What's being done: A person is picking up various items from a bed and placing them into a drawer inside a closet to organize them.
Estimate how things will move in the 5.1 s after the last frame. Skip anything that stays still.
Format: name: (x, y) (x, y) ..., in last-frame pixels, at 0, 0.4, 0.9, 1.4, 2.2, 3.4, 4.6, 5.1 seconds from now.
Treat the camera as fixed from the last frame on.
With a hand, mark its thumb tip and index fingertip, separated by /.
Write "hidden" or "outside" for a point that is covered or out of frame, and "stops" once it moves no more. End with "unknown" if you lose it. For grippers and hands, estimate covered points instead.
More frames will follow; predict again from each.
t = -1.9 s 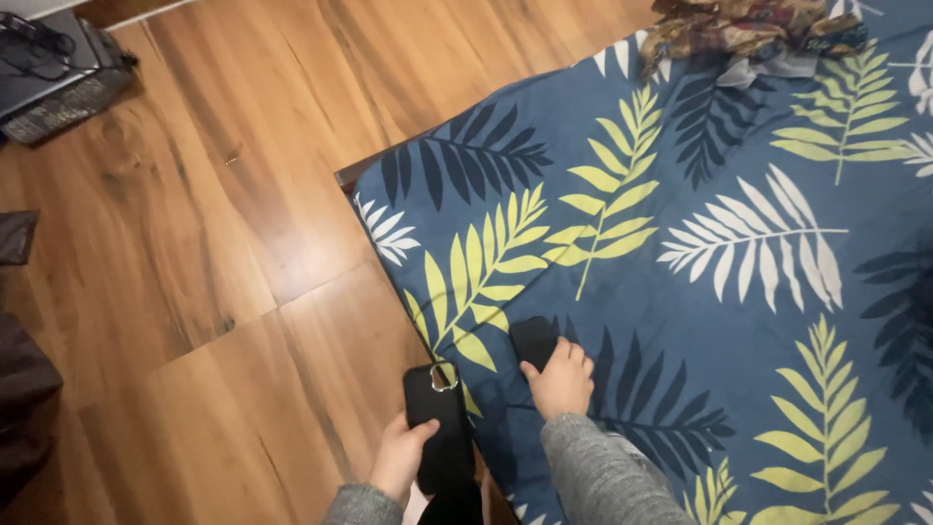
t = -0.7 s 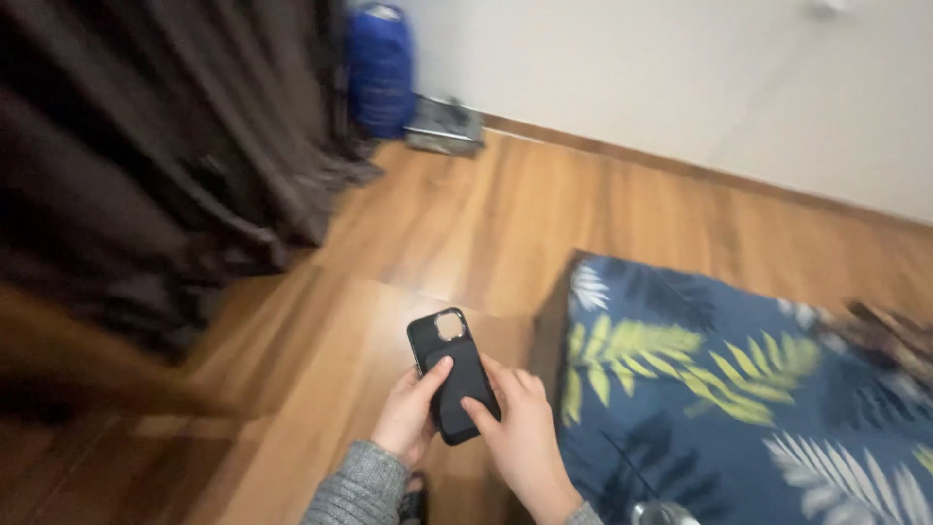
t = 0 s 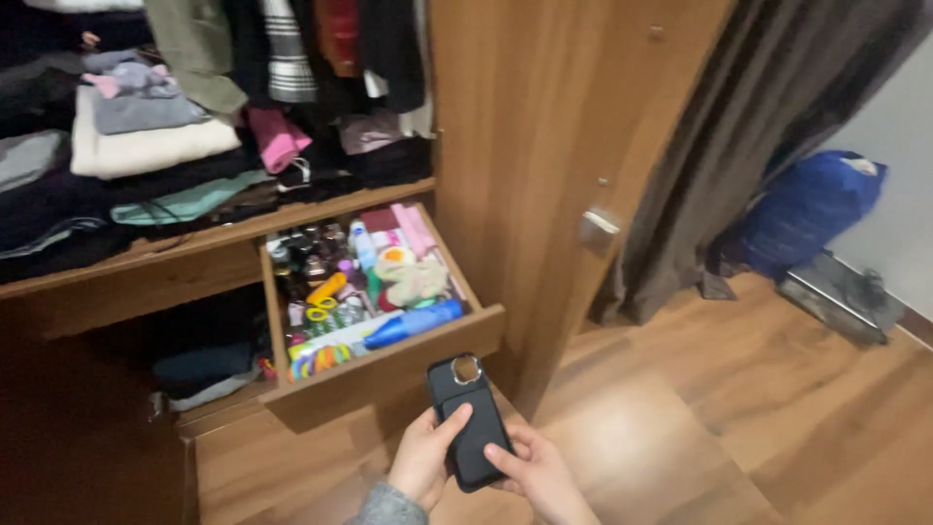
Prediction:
black phone case: (469, 420) (393, 383) (373, 306) (311, 306) (353, 243) (379, 209) (379, 220) (379, 220)
small black card wallet: (474, 435) (397, 397) (378, 315) (316, 315) (356, 250) (380, 213) hidden hidden
left hand: (466, 407)/(470, 404) (392, 380)/(395, 370) (366, 307)/(367, 310) (288, 325)/(286, 316) (325, 260)/(325, 249) (378, 235)/(370, 215) (388, 267)/(396, 256) (528, 384)/(540, 378)
right hand: (490, 450)/(489, 436) (407, 406)/(414, 397) (385, 320)/(389, 319) (322, 316)/(342, 311) (360, 247)/(363, 251) (387, 216)/(385, 201) (429, 251)/(430, 243) (606, 418)/(609, 408)

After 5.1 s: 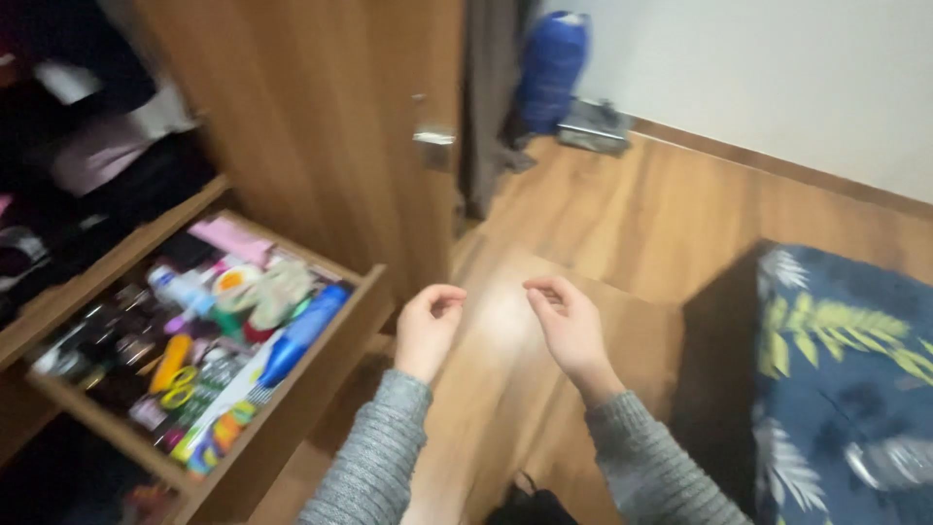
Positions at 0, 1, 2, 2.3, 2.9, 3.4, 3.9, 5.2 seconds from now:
clear bottle with white cap and purple label: (892, 462) (892, 462) (892, 454) (896, 459) (823, 429) (534, 378) (354, 391) (189, 357)
left hand: (457, 308)/(463, 296) (858, 442)/(869, 435) (798, 447)/(799, 443) (800, 452)/(800, 447) (744, 449)/(730, 414) (551, 413)/(531, 347) (371, 408)/(338, 375) (189, 349)/(185, 340)
right hand: (530, 292)/(526, 283) outside (927, 460)/(906, 444) outside/(914, 456) (857, 415)/(851, 398) (523, 334)/(545, 320) (318, 349)/(344, 342) (211, 393)/(200, 358)

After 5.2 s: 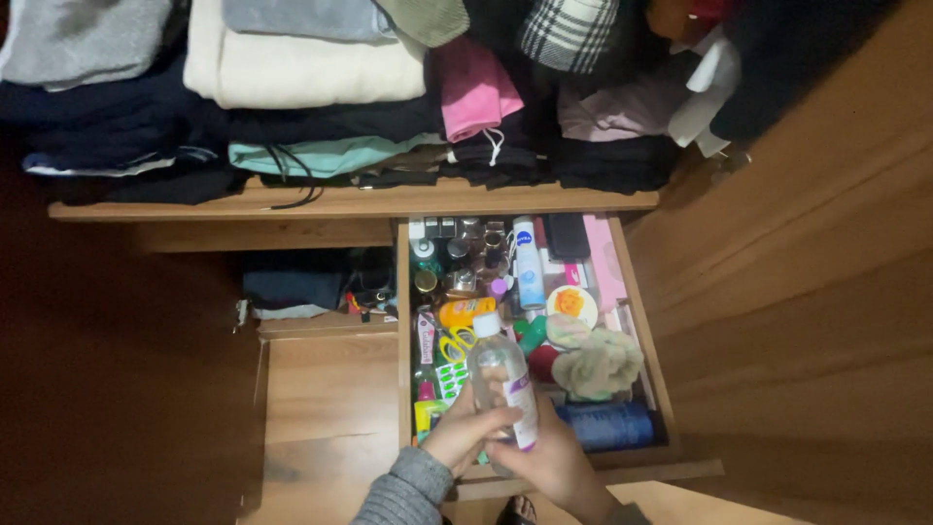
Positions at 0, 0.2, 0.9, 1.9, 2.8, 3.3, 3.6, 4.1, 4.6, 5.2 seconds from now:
clear bottle with white cap and purple label: (501, 385) (506, 358) (512, 332) (515, 325) (516, 337) stops
bunch of colorful hair ties: (468, 441) (468, 441) (468, 441) (468, 441) (431, 445) (414, 448) (416, 448) (432, 442) (438, 439) (451, 437)
left hand: (523, 415)/(514, 369) (509, 373)/(497, 353) (482, 371)/(489, 335) (482, 382)/(490, 351) (422, 448)/(414, 417) (382, 430)/(378, 426) (390, 441)/(390, 439) (417, 448)/(428, 424) (418, 444)/(425, 430) (425, 451)/(425, 423)
right hand: (489, 446)/(504, 390) (492, 405)/(504, 387) (494, 367)/(529, 362) (490, 348)/(534, 354) (441, 457)/(429, 416) (419, 456)/(404, 424) (418, 452)/(411, 428) (429, 440)/(425, 424) (430, 438)/(427, 417) (474, 365)/(474, 367)

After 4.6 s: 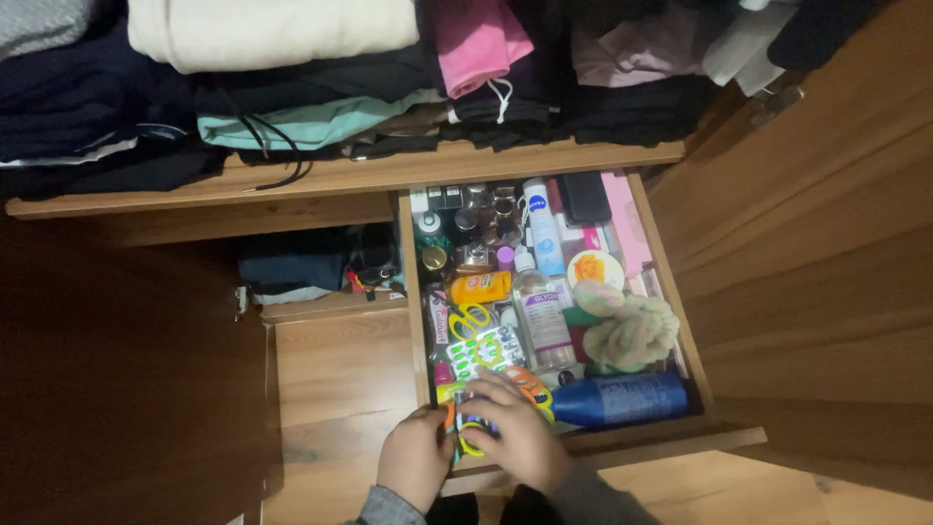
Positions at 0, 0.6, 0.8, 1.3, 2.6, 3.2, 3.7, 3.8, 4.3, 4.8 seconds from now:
bunch of colorful hair ties: (466, 427) (478, 424) (475, 423) (481, 431) (481, 435) (482, 437) (517, 420) (516, 423) (517, 425) (504, 427)
left hand: (447, 436)/(453, 421) (456, 444)/(453, 414) (448, 434)/(448, 413) (451, 420)/(450, 402) (443, 443)/(442, 420) (456, 434)/(455, 418) (508, 456)/(529, 419) (495, 443)/(526, 418) (499, 446)/(514, 412) (484, 379)/(486, 372)
right hand: (462, 433)/(457, 411) (500, 350)/(500, 351) (506, 392)/(514, 389) (501, 400)/(499, 381) (531, 402)/(517, 387) (498, 393)/(488, 395) (545, 424)/(542, 415) (542, 429)/(537, 426) (544, 417)/(545, 397) (538, 390)/(538, 383)

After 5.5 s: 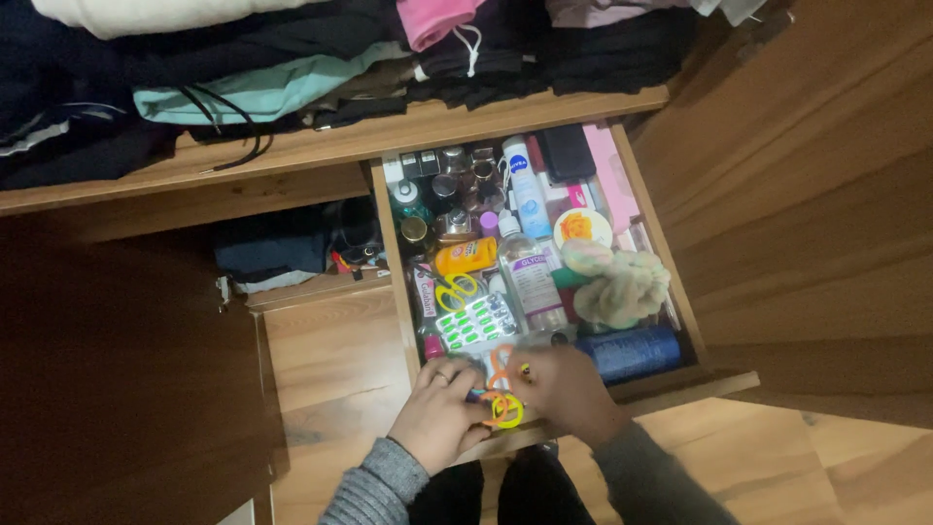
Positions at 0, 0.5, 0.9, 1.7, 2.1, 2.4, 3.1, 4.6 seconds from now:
bunch of colorful hair ties: (499, 398) (485, 396) (484, 391) (517, 380) (469, 388) stops
left hand: (492, 434)/(488, 417) (472, 399)/(466, 404) (469, 412)/(468, 408) (508, 412)/(524, 397) outside outside outside outside
right hand: (516, 377)/(523, 387) (506, 400)/(516, 411) (504, 406)/(513, 415) (580, 393)/(587, 431) outside outside outside outside

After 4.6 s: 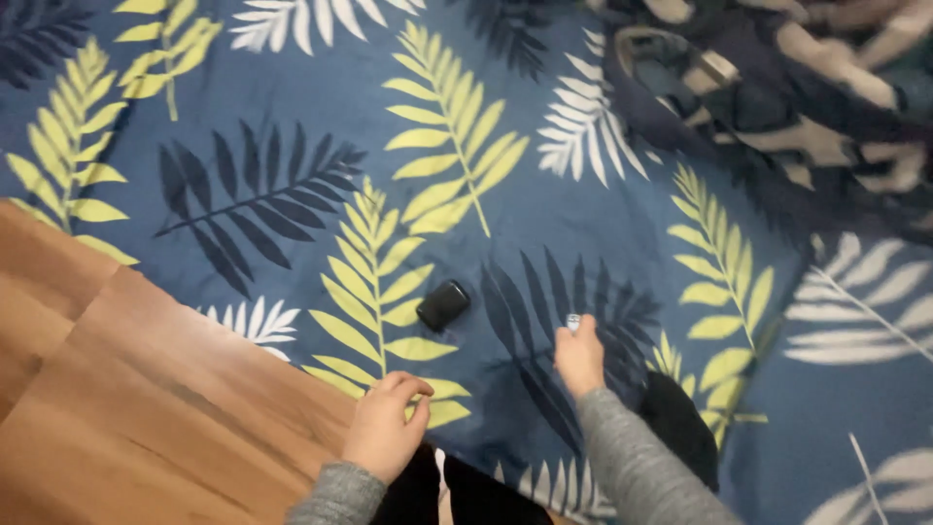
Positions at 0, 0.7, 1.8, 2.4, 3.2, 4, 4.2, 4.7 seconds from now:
glossy black earbud case: (443, 305) (375, 301) (279, 264) (80, 410) hidden outside outside outside
small silver nail clipper: (573, 322) (392, 259) (333, 186) (18, 383) hidden hidden outside outside
small safety pin: (357, 181) (357, 181) (365, 203) hidden hidden hidden hidden hidden
left hand: (426, 401)/(433, 397) (385, 297)/(376, 293) (282, 243)/(282, 248) (54, 396)/(77, 356) unknown
right hand: (567, 333)/(570, 332) (389, 271)/(387, 280) (353, 202)/(360, 213) (124, 366)/(122, 368) unknown

